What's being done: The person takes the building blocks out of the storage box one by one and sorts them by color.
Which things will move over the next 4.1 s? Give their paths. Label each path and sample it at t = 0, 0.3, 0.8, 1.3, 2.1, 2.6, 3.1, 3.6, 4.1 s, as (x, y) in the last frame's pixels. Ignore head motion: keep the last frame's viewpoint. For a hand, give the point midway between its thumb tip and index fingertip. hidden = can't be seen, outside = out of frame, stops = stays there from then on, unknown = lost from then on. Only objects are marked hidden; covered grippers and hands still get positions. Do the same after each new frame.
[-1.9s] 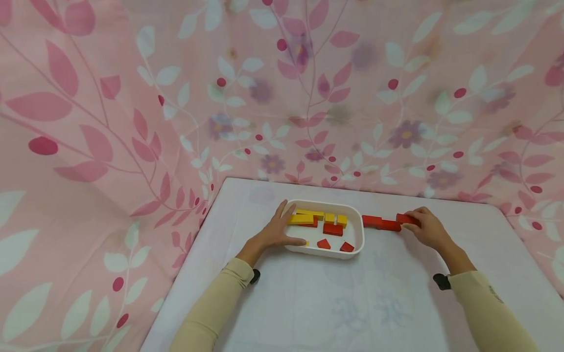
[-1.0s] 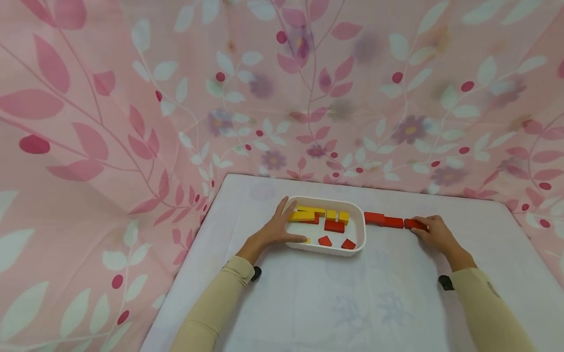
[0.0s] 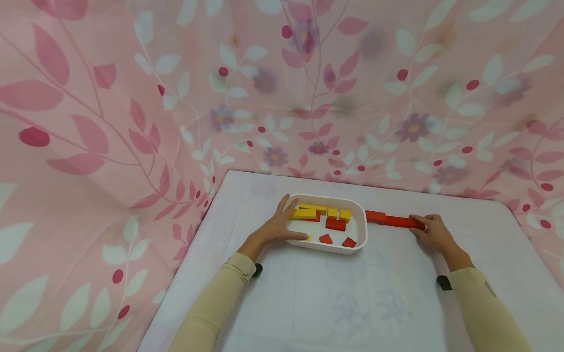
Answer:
right hand: (411, 225) (415, 224) (420, 208) (380, 199) (338, 208) (320, 215) (312, 223) stops

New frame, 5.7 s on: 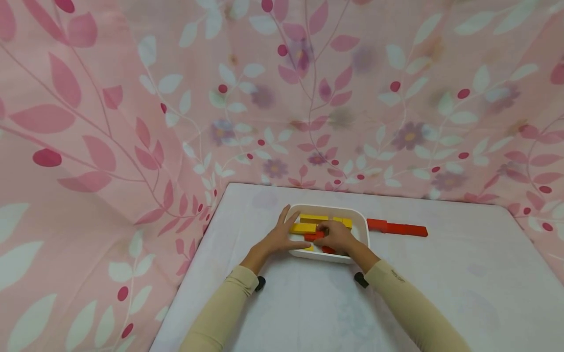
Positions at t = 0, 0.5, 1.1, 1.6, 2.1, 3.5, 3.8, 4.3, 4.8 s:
red rectangular block: (314, 236) (312, 237) (314, 233) (322, 231) (342, 230) (436, 223) (440, 231) stops
right hand: (312, 238) (311, 240) (312, 236) (321, 234) (343, 234) (434, 227) (442, 236) (442, 241) (437, 237)

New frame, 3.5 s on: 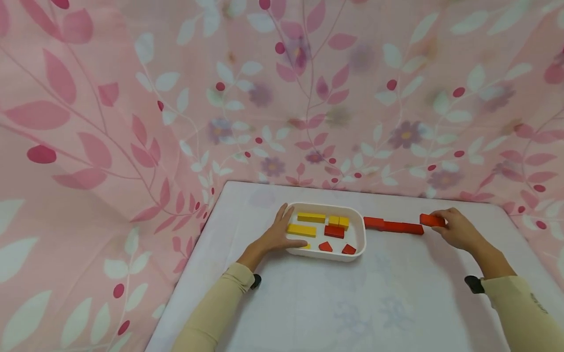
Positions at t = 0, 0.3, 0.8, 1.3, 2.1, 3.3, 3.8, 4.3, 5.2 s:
red rectangular block: (432, 221) (436, 229) stops
right hand: (431, 225) (438, 234) (438, 239) (433, 235) (443, 235) (401, 217) (377, 215) (352, 223) (323, 232)

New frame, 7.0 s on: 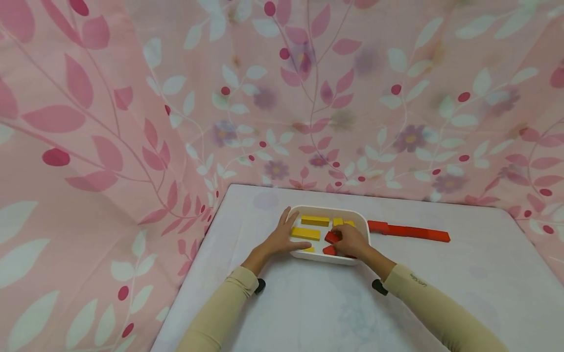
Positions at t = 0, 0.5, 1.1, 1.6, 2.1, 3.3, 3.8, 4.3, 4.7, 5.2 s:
thick red rectangular block: (333, 237) (334, 238) (333, 236) (333, 233) (332, 231) (376, 218) (381, 231) (380, 238) stops
right hand: (329, 240) (328, 241) (326, 240) (327, 236) (326, 234) (371, 220) (379, 233) (374, 241) stops

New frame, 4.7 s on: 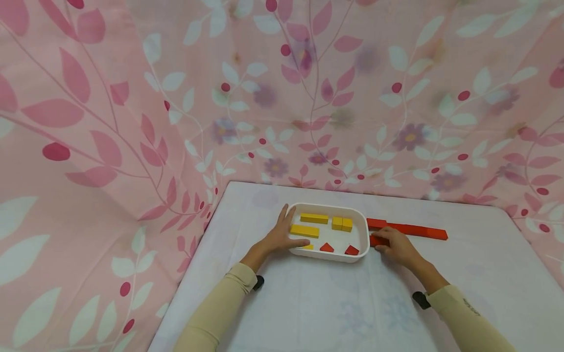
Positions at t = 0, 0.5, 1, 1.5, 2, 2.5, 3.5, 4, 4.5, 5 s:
right hand: (372, 243) (371, 240) (378, 238) (373, 224) (352, 221) (334, 230) (324, 247) (324, 249) (325, 249) (322, 241)

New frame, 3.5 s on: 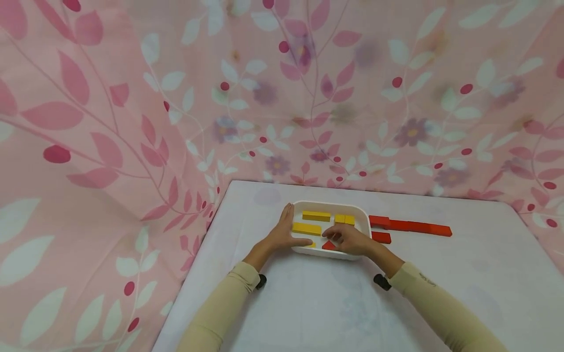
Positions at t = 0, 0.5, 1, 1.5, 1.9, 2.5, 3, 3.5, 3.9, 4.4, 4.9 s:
red triangular block: (329, 245) (328, 245) (328, 242) (330, 236) (331, 232) (330, 231) (337, 227) (359, 222) (391, 224) (399, 236) (396, 238)
right hand: (326, 245) (326, 247) (327, 246) (324, 239) (326, 236) (326, 233) (333, 232) (356, 227) (389, 227) (396, 239) (392, 242)

